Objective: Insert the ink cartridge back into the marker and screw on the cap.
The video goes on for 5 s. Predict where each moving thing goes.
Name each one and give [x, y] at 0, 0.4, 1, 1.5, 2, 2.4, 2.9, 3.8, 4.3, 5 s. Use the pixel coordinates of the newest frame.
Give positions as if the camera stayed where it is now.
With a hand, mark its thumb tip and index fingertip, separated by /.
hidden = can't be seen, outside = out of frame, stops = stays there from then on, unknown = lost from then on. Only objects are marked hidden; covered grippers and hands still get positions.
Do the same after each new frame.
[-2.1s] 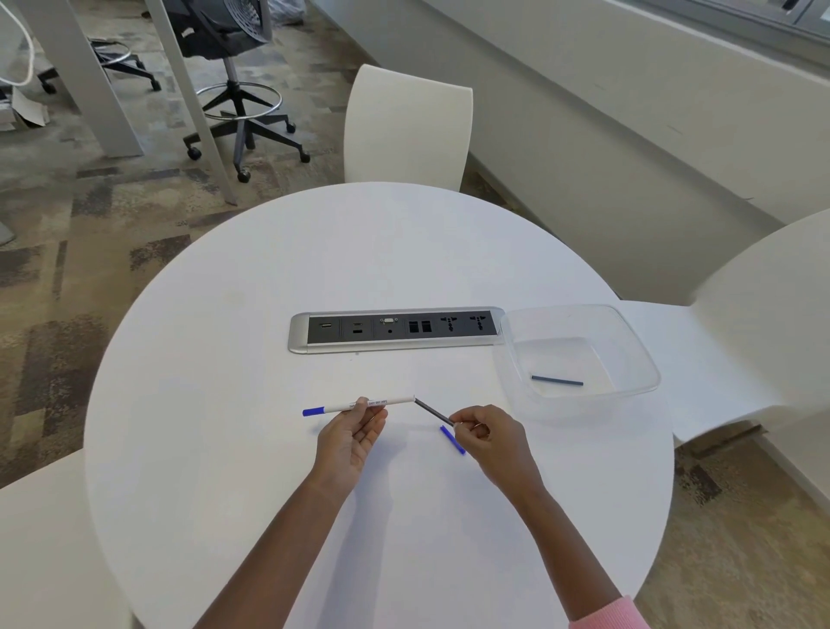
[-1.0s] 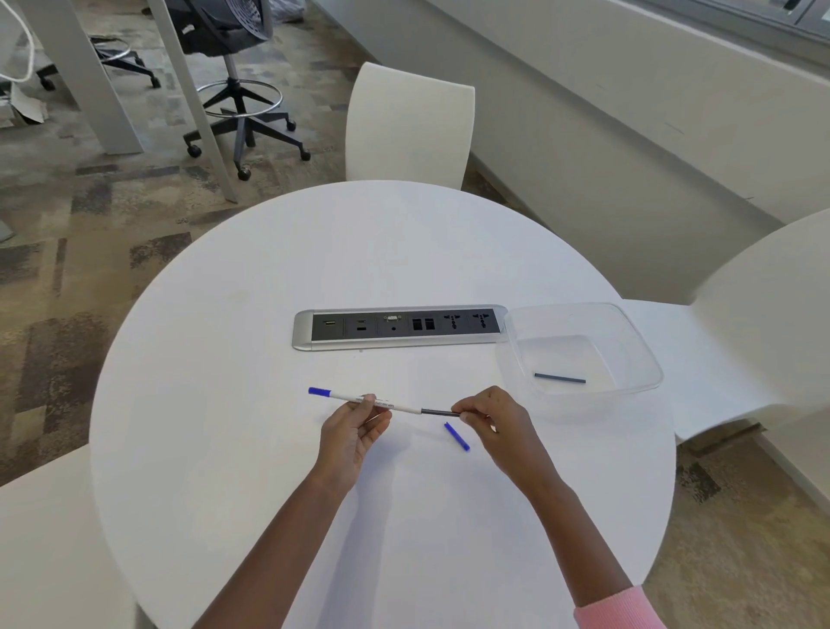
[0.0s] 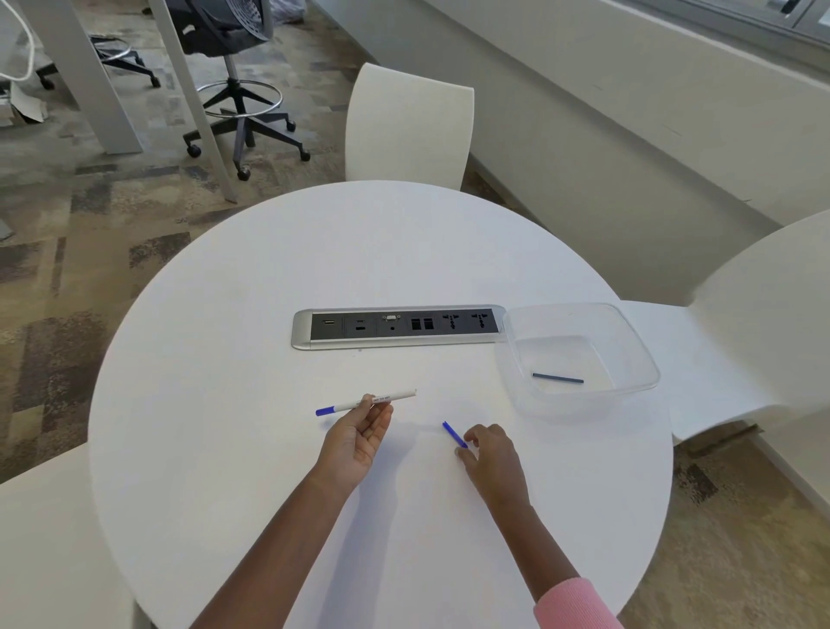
white marker with blue cap: [366, 402] [362, 402] [365, 400] [366, 395] [374, 380] [379, 377] [382, 357] [358, 362] [385, 360] [422, 335]
small blue end cap: [455, 436] [454, 428] [434, 394] [442, 397] [448, 384] [450, 385] [457, 369] [432, 377] [466, 372] [480, 408]
left hand: [373, 399]/[380, 400] [370, 397]/[377, 399] [373, 396]/[381, 397] [375, 392]/[382, 392] [381, 376]/[388, 375] [385, 374]/[393, 372] [390, 352]/[398, 352] [413, 368]/[419, 365] [441, 364]/[447, 363] [463, 373]/[471, 382]
right hand: [462, 446]/[467, 438] [467, 439]/[466, 439] [450, 405]/[445, 397] [459, 402]/[451, 397] [468, 387]/[457, 382] [464, 381]/[460, 375] [460, 371]/[455, 364] [444, 373]/[431, 388] [469, 378]/[461, 376] [507, 362]/[494, 385]

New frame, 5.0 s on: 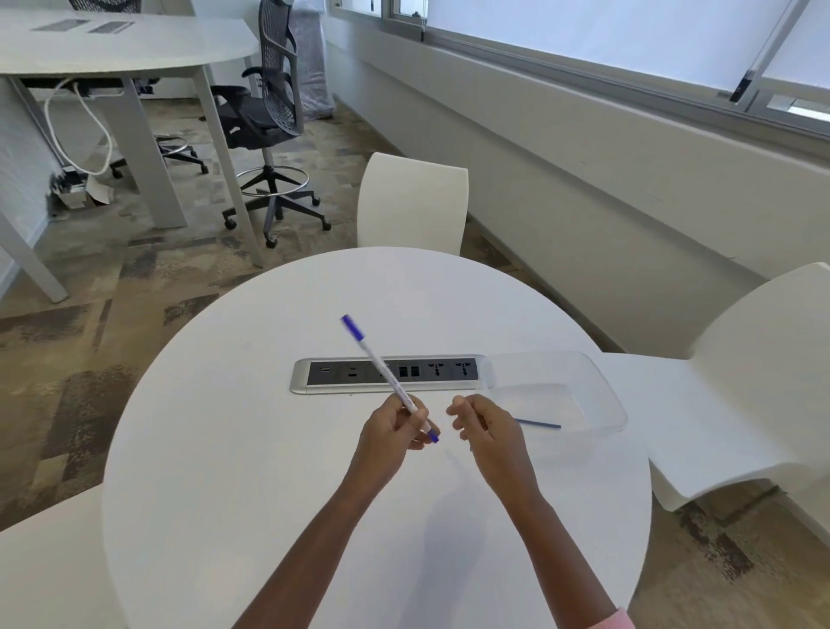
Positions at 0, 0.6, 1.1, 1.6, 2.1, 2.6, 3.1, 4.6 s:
white marker with blue cap: [386, 374] [493, 408] [488, 411] [490, 409] [494, 408] [499, 409] [495, 415] [492, 416]
small blue end cap: [433, 437] [417, 415] [414, 408] [419, 406] [421, 405] [424, 410] [422, 412] [428, 416]
left hand: [422, 407]/[428, 415] [416, 422]/[426, 417] [406, 411]/[422, 412] [412, 402]/[415, 412] [408, 386]/[416, 427] [416, 397]/[427, 430] [409, 413]/[424, 410] [418, 413]/[427, 420]
right hand: [457, 397]/[446, 417] [467, 405]/[461, 403] [463, 407]/[459, 404] [465, 404]/[461, 403] [468, 402]/[465, 403] [471, 402]/[468, 405] [467, 408]/[466, 409] [465, 410]/[464, 411]

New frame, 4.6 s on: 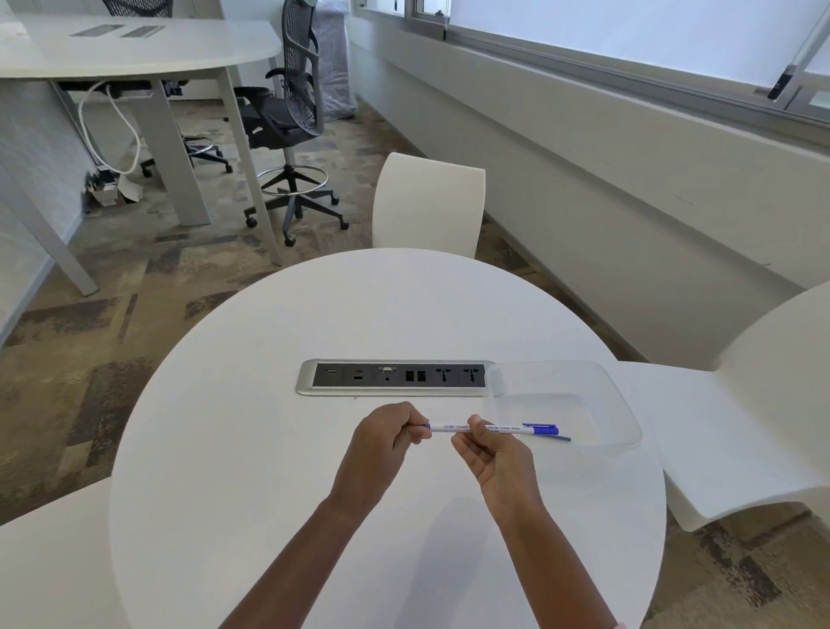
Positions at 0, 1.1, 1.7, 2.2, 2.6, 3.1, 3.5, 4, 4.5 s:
left hand: [417, 422]/[425, 431] [422, 417]/[425, 425] [416, 422]/[419, 433] [421, 408]/[433, 428] [416, 420]/[421, 430] [417, 421]/[418, 429] [413, 414]/[418, 448] [419, 426]/[410, 455] [416, 424]/[427, 442]

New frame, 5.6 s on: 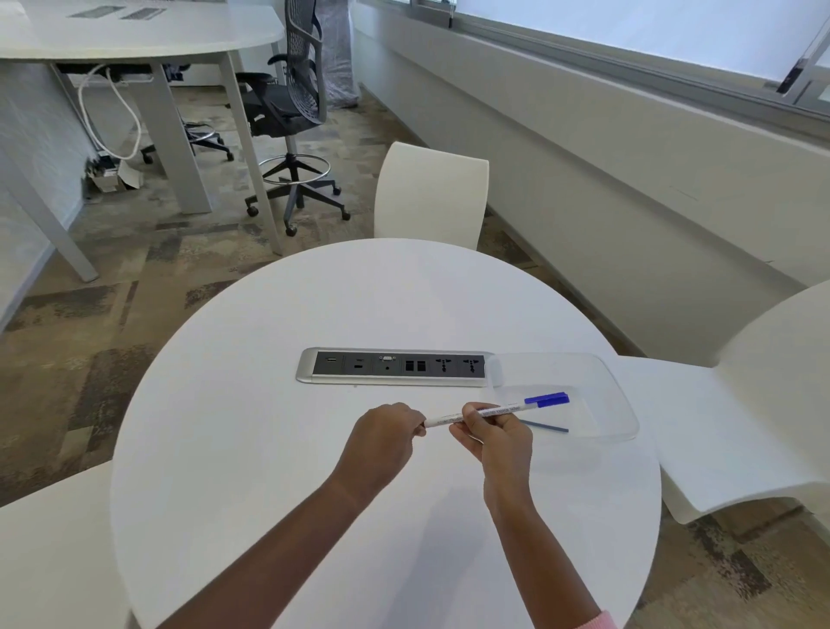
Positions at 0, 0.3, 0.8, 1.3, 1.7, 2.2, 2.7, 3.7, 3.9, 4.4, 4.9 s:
white marker with blue cap: [497, 411] [497, 418] [494, 412] [499, 418] [498, 415] [493, 420] [489, 414] [364, 403] [363, 399] [360, 393] [358, 388]
small blue end cap: hidden [422, 416] [424, 419] [425, 421] [423, 414] [420, 418] [418, 422] [438, 404] [443, 404] [442, 400] [440, 395]
left hand: [409, 417]/[423, 420] [416, 427]/[419, 427] [410, 429]/[416, 442] [422, 429]/[421, 428] [419, 393]/[422, 433] [422, 404]/[409, 435] [407, 397]/[431, 437] [391, 394]/[404, 391] [390, 393]/[400, 392] [395, 393]/[402, 394] [389, 381]/[396, 382]
right hand: [464, 407]/[462, 409] [466, 410]/[465, 410] [460, 412]/[459, 412] [467, 410]/[466, 411] [469, 407]/[468, 408] [463, 414]/[462, 412] [463, 409]/[460, 409] [441, 405]/[436, 406] [448, 401]/[446, 405] [448, 406]/[437, 428] [454, 401]/[441, 393]

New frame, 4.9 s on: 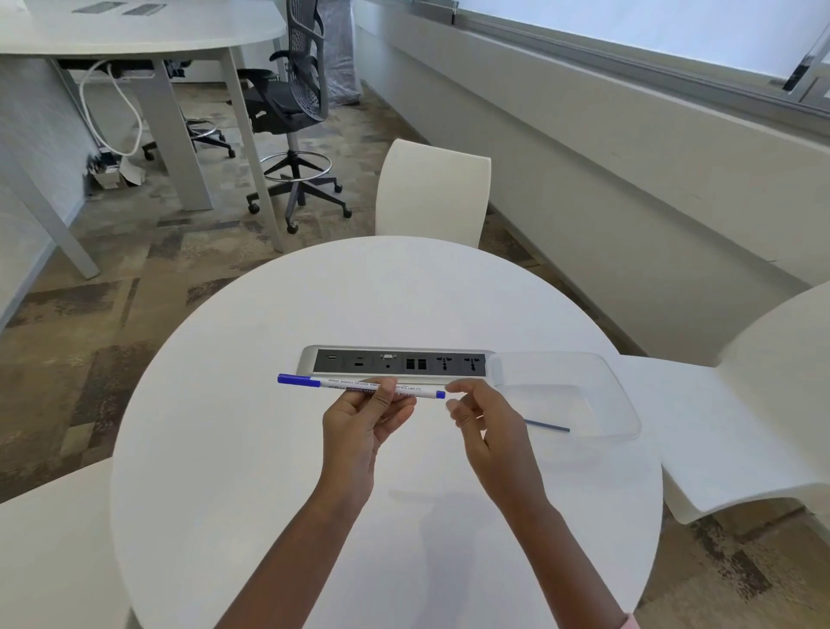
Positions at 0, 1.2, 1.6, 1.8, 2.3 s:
white marker with blue cap: [358, 386] [380, 396] [409, 458] [409, 458] [417, 460]
small blue end cap: [441, 394] [439, 447] [413, 530] [399, 526] [421, 521]
left hand: [389, 380]/[396, 381] [403, 400]/[412, 412] [417, 467]/[410, 475] [415, 469]/[404, 479] [375, 453]/[364, 424]
right hand: [454, 400]/[442, 392] [463, 394]/[448, 422] [404, 438]/[403, 443] [408, 438]/[411, 442] [411, 438]/[418, 438]

